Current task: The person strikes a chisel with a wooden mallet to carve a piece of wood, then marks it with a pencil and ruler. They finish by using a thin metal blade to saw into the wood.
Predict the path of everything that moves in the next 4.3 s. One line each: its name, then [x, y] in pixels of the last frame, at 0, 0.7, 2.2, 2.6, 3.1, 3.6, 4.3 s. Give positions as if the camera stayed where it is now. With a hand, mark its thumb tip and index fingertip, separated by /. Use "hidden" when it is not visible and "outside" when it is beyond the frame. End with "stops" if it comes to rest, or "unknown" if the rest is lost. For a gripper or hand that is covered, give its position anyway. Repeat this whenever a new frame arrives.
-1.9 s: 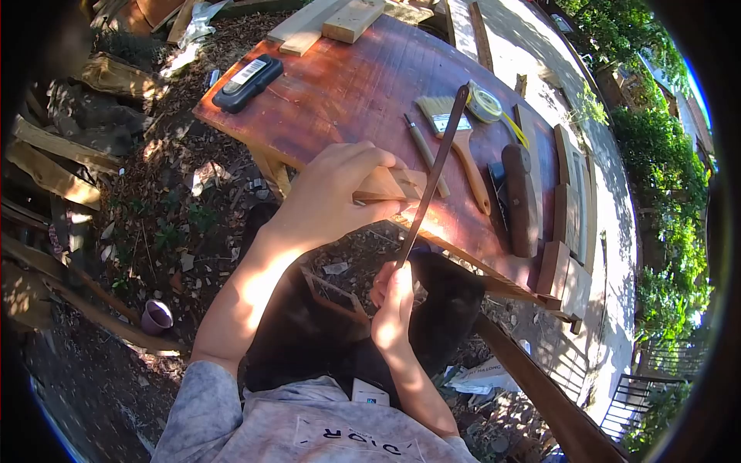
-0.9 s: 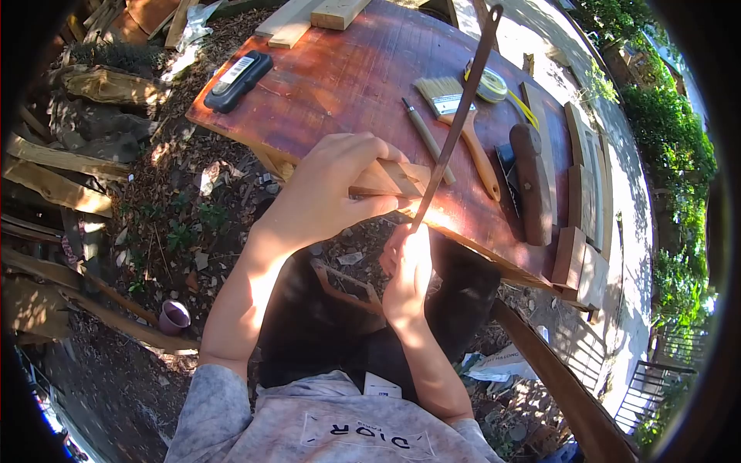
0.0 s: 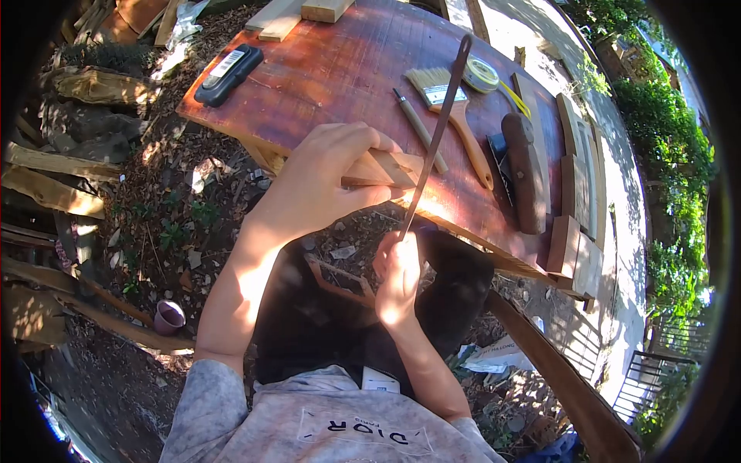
thin metal hacksaw blade: [438, 137] [445, 112] [434, 145] [422, 169] [422, 166] [418, 170] [424, 158]
right hand: [398, 242]/[382, 247] [407, 224]/[385, 231] [388, 253]/[370, 250] [383, 262]/[364, 262] [382, 266]/[362, 264] [378, 268]/[361, 266] [386, 265]/[366, 263]

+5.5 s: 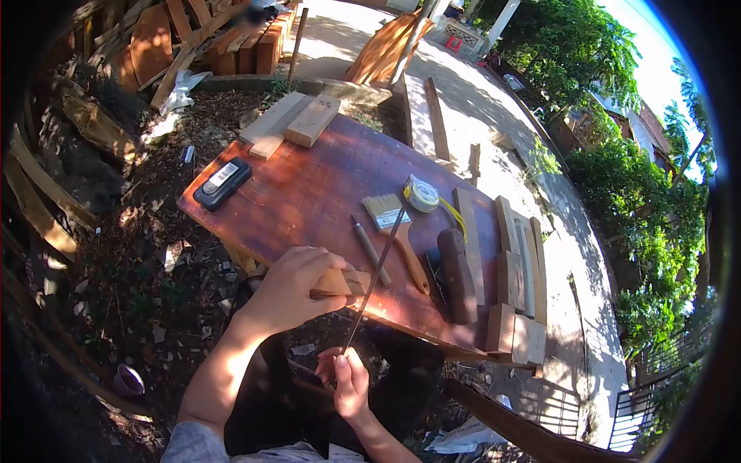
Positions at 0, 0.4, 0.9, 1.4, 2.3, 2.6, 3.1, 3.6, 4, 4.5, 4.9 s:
right hand: [339, 357]/[322, 356] [344, 352]/[325, 350] [348, 375]/[326, 375] [348, 356]/[331, 356] [349, 352]/[330, 353] [353, 355]/[332, 355] stops

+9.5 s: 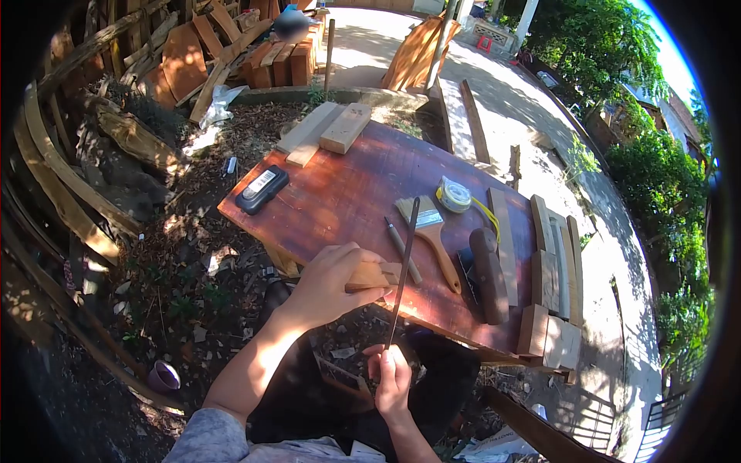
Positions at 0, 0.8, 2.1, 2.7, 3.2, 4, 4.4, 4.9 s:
left hand: [382, 293]/[376, 261] [378, 292]/[375, 261] [383, 294]/[376, 261] [299, 450]/[400, 371] outside [383, 267]/[383, 247] [381, 267]/[380, 257] [383, 267]/[379, 259]

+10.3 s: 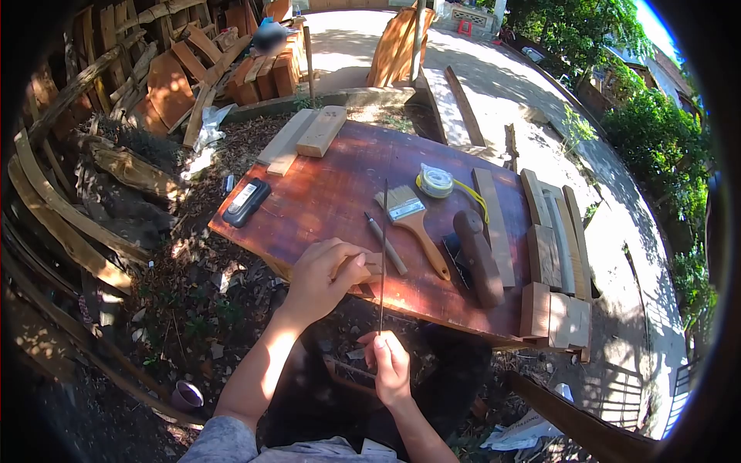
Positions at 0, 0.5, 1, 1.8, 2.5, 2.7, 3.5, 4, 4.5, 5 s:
thin metal hacksaw blade: [383, 256] [386, 256] [391, 248] [394, 253] [391, 246] [388, 244] [392, 250] [402, 258] [403, 263] [397, 253]
left hand: [360, 260]/[358, 254] [357, 261]/[356, 255] [356, 261]/[355, 255] [357, 263]/[355, 258] [357, 262]/[354, 257] [357, 264]/[354, 258] [358, 264]/[355, 258] [358, 267]/[355, 259] [356, 269]/[355, 264] [354, 273]/[352, 268]
right hand: [379, 339]/[362, 342] [373, 341]/[360, 342] [373, 335]/[359, 335] [375, 338]/[364, 333] [380, 325]/[363, 322] [378, 321]/[361, 319] [382, 326]/[360, 335] [383, 330]/[363, 341] [379, 332]/[365, 346] [385, 314]/[365, 333]

